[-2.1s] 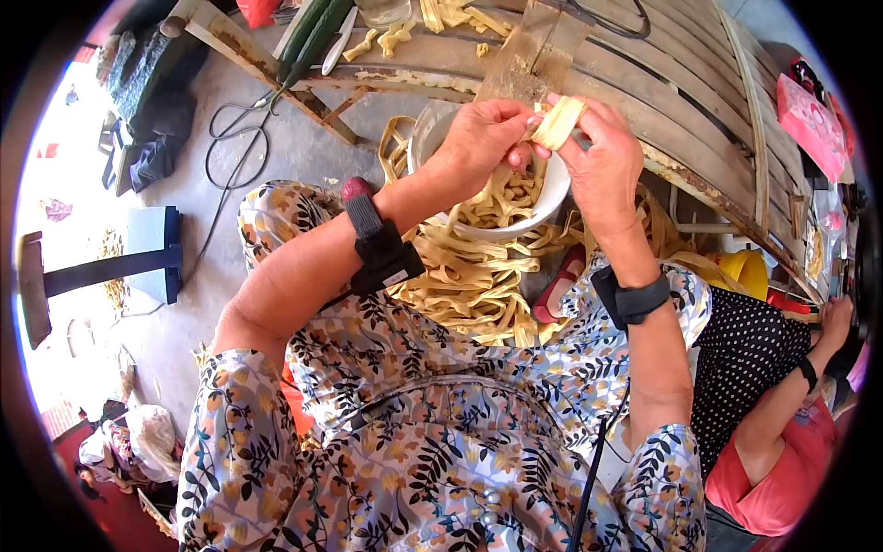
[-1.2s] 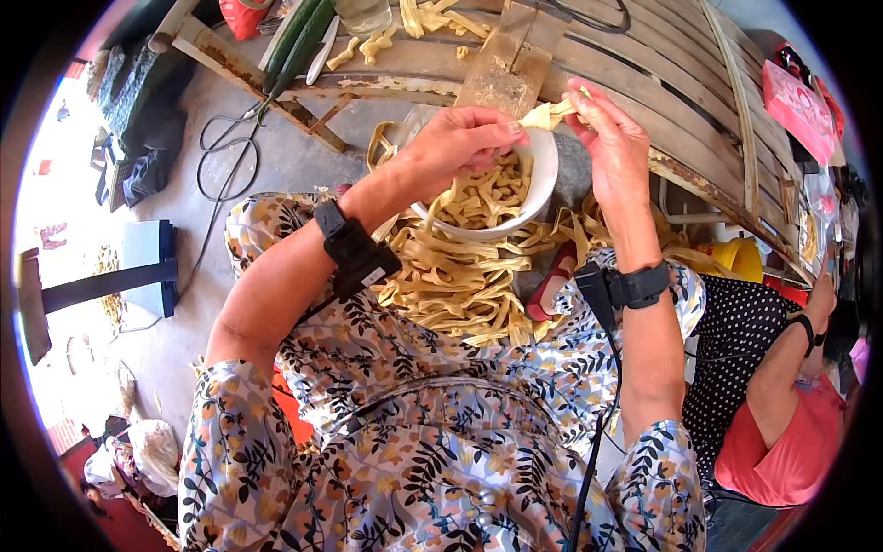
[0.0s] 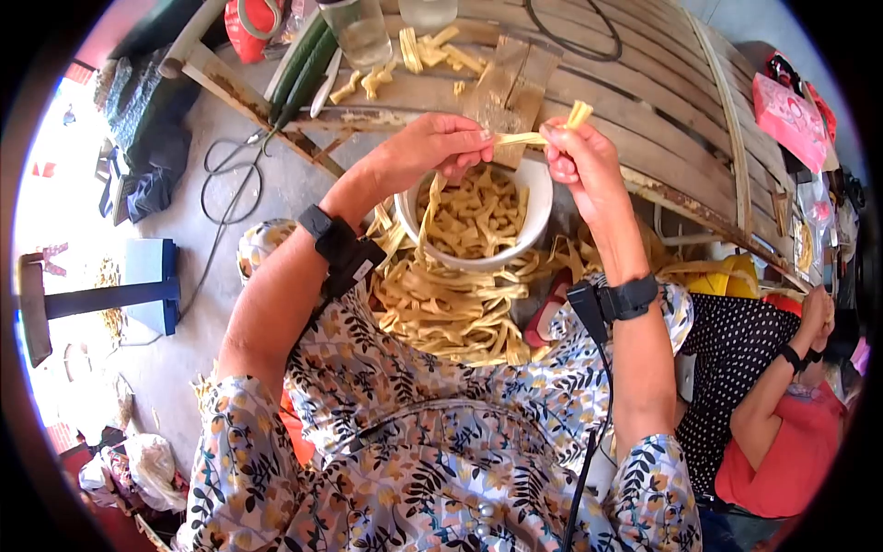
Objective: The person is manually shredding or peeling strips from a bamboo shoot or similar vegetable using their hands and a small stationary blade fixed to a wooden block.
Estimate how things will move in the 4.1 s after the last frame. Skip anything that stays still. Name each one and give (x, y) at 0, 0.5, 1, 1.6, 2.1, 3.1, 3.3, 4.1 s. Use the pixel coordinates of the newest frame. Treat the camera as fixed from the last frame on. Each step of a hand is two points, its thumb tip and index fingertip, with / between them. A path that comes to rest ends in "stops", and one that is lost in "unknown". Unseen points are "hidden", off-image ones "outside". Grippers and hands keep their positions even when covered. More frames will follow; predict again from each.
long pale yellow strip: (513, 138) (512, 95) (512, 64) (457, 154) (514, 158) (519, 208) (534, 209) (516, 189)
left hand: (491, 131)/(489, 158) (485, 94)/(491, 106) (492, 63)/(495, 71) (474, 111)/(496, 116) (498, 173)/(503, 173) (492, 213)/(498, 209) (511, 222)/(513, 226) (509, 189)/(532, 214)
right hand: (550, 129)/(544, 126) (549, 95)/(547, 94) (546, 70)/(546, 71) (542, 144)/(517, 154) (538, 151)/(532, 141) (525, 197)/(520, 198) (559, 173)/(557, 169) (500, 182)/(496, 162)

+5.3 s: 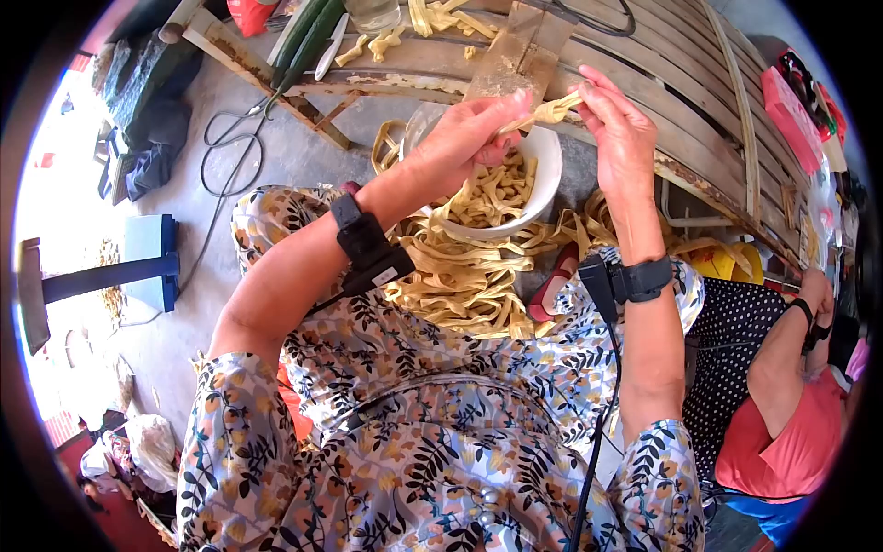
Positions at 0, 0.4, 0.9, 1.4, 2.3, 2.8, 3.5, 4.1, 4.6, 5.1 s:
long pale yellow strip: (545, 115) (545, 120) (534, 128) (531, 117) (533, 117) (534, 115) (534, 95) (534, 26) (458, 76) (515, 127)
left hand: (524, 103)/(529, 123) (519, 131)/(526, 155) (504, 131)/(504, 155) (535, 134)/(528, 145) (534, 129)/(535, 149) (529, 126)/(538, 142) (511, 110)/(518, 113) (509, 25)/(507, 30) (498, 48)/(502, 51) (506, 125)/(522, 138)
right hand: (590, 91)/(580, 84) (531, 126)/(523, 119) (555, 108)/(542, 118) (534, 111)/(534, 120) (546, 102)/(544, 114) (554, 94)/(544, 104) (568, 79)/(565, 77) (576, 30)/(573, 34) (556, 72)/(555, 79) (567, 113)/(561, 100)

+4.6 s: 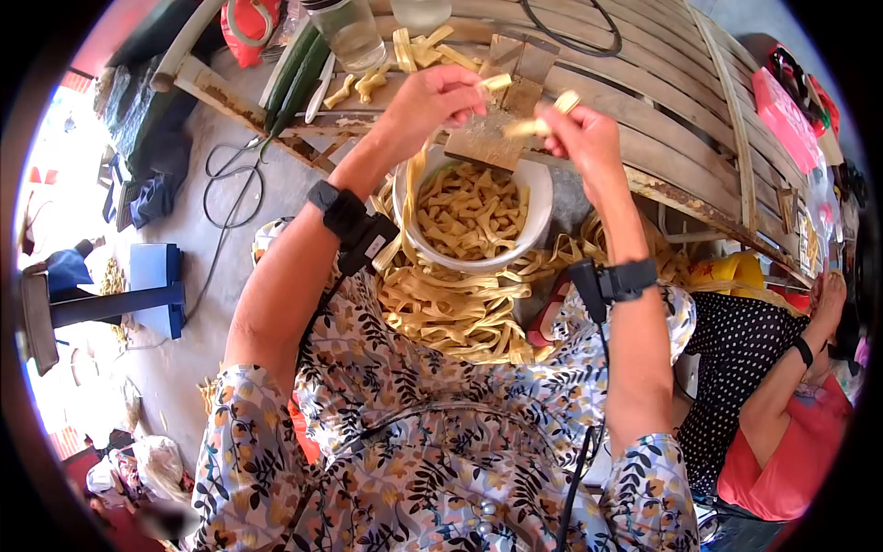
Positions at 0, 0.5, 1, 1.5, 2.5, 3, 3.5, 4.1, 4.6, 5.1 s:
long pale yellow strip: (444, 121) (499, 171) (504, 177) (498, 176) (490, 174) (516, 192) (495, 197) (466, 204) (489, 181) (502, 178)
left hand: (481, 92)/(485, 94) (490, 171)/(506, 181) (485, 180)/(489, 178) (478, 178)/(477, 172) (500, 191)/(492, 183) (481, 192)/(486, 183) unknown
right hand: (538, 112)/(538, 117) (548, 154)/(542, 141) (536, 175)/(527, 160) (531, 183)/(519, 166) (504, 159)/(499, 138) (561, 161)/(562, 154) unknown

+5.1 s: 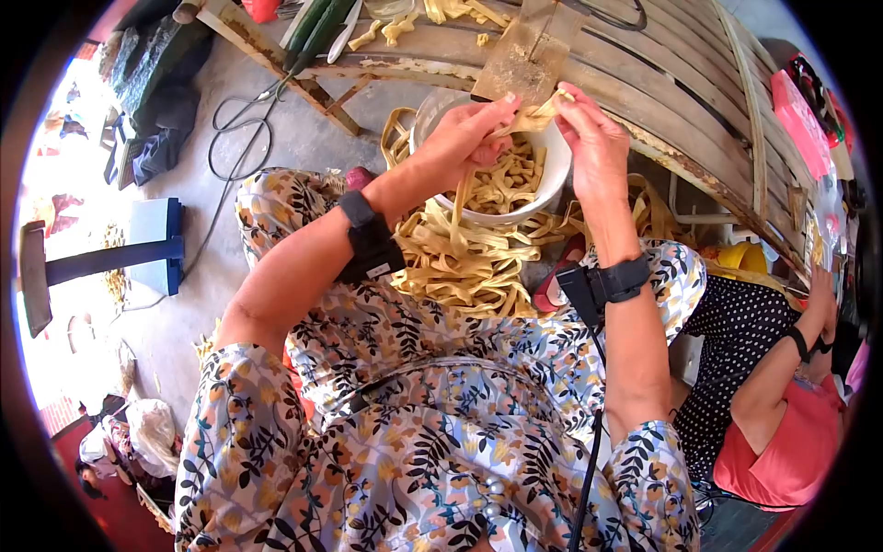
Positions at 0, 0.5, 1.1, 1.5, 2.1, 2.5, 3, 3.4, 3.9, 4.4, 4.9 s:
long pale yellow strip: (528, 120) (523, 131) (528, 121) (536, 49) (535, 21) (455, 60) (530, 84) (531, 97) (538, 150) (540, 134) (537, 121)
left hand: (514, 113)/(519, 127) (512, 137)/(518, 160) (508, 123)/(508, 143) (511, 53)/(510, 58) (511, 19)/(510, 23) (493, 25)/(501, 40) (513, 89)/(526, 101) (504, 102)/(511, 109) (520, 153)/(535, 142) (520, 133)/(525, 159) (517, 111)/(527, 116)
right hand: (555, 108)/(551, 103) (528, 125)/(525, 121) (555, 103)/(543, 108) (575, 56)/(570, 51) (572, 32)/(569, 30) (560, 73)/(559, 69) (554, 84)/(550, 76) (573, 86)/(566, 70) (535, 142)/(531, 156) (528, 138)/(504, 126) (528, 131)/(535, 108)

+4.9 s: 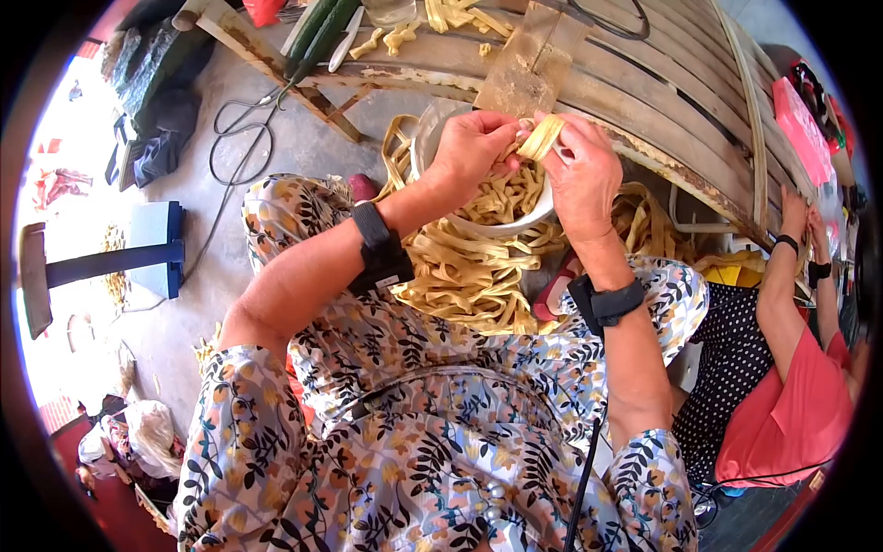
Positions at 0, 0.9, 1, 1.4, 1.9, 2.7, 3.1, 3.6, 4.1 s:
long pale yellow strip: (539, 137) (543, 138) (559, 132) (546, 136) (546, 127) (537, 145) (532, 141) (531, 30) (526, 41)
left hand: (520, 126)/(530, 131) (526, 127)/(529, 139) (532, 129)/(538, 151) (546, 151)/(542, 161) (548, 148)/(540, 169) (522, 150)/(527, 172) (512, 153)/(517, 161) (498, 29)/(497, 39) (488, 39)/(490, 43)
right hand: (530, 146)/(538, 124) (560, 133)/(556, 124) (587, 121)/(579, 114) (557, 131)/(554, 136) (556, 126)/(552, 134) (554, 134)/(550, 129) (575, 120)/(561, 127) (594, 50)/(587, 43) (582, 60)/(576, 57)

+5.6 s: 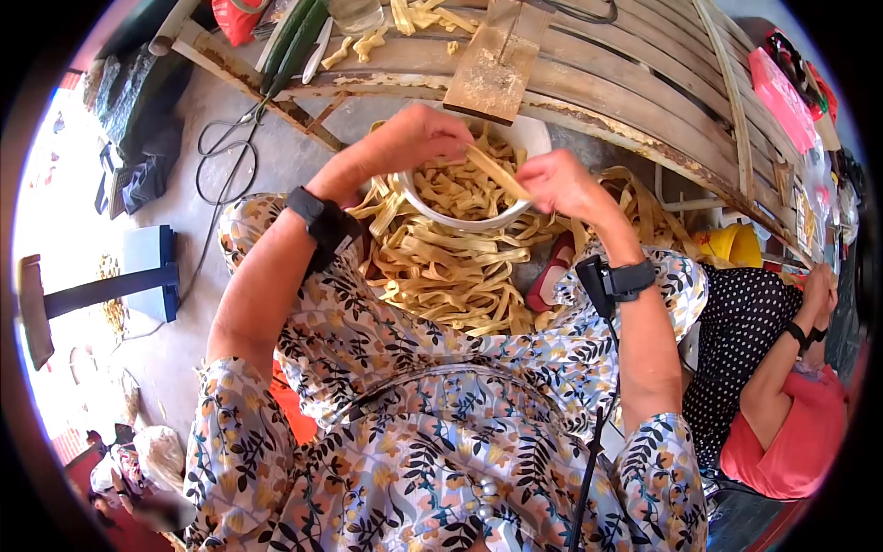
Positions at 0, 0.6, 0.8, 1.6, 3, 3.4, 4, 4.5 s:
long pale yellow strip: (494, 170) (502, 153) (513, 135) (523, 126) (508, 130) (500, 134) (497, 28) (495, 29)
left hand: (465, 151)/(472, 148) (493, 153)/(523, 177) (502, 136)/(514, 147) (504, 133)/(510, 151) (474, 136)/(474, 160) (478, 135)/(476, 161) (470, 28)/(470, 35) (466, 27)/(465, 32)
right hand: (514, 185)/(513, 189) (491, 160)/(485, 138) (500, 143)/(505, 109) (553, 110)/(551, 103) (546, 108)/(532, 117) (526, 123)/(518, 118) (554, 37)/(547, 36) (537, 36)/(533, 37)

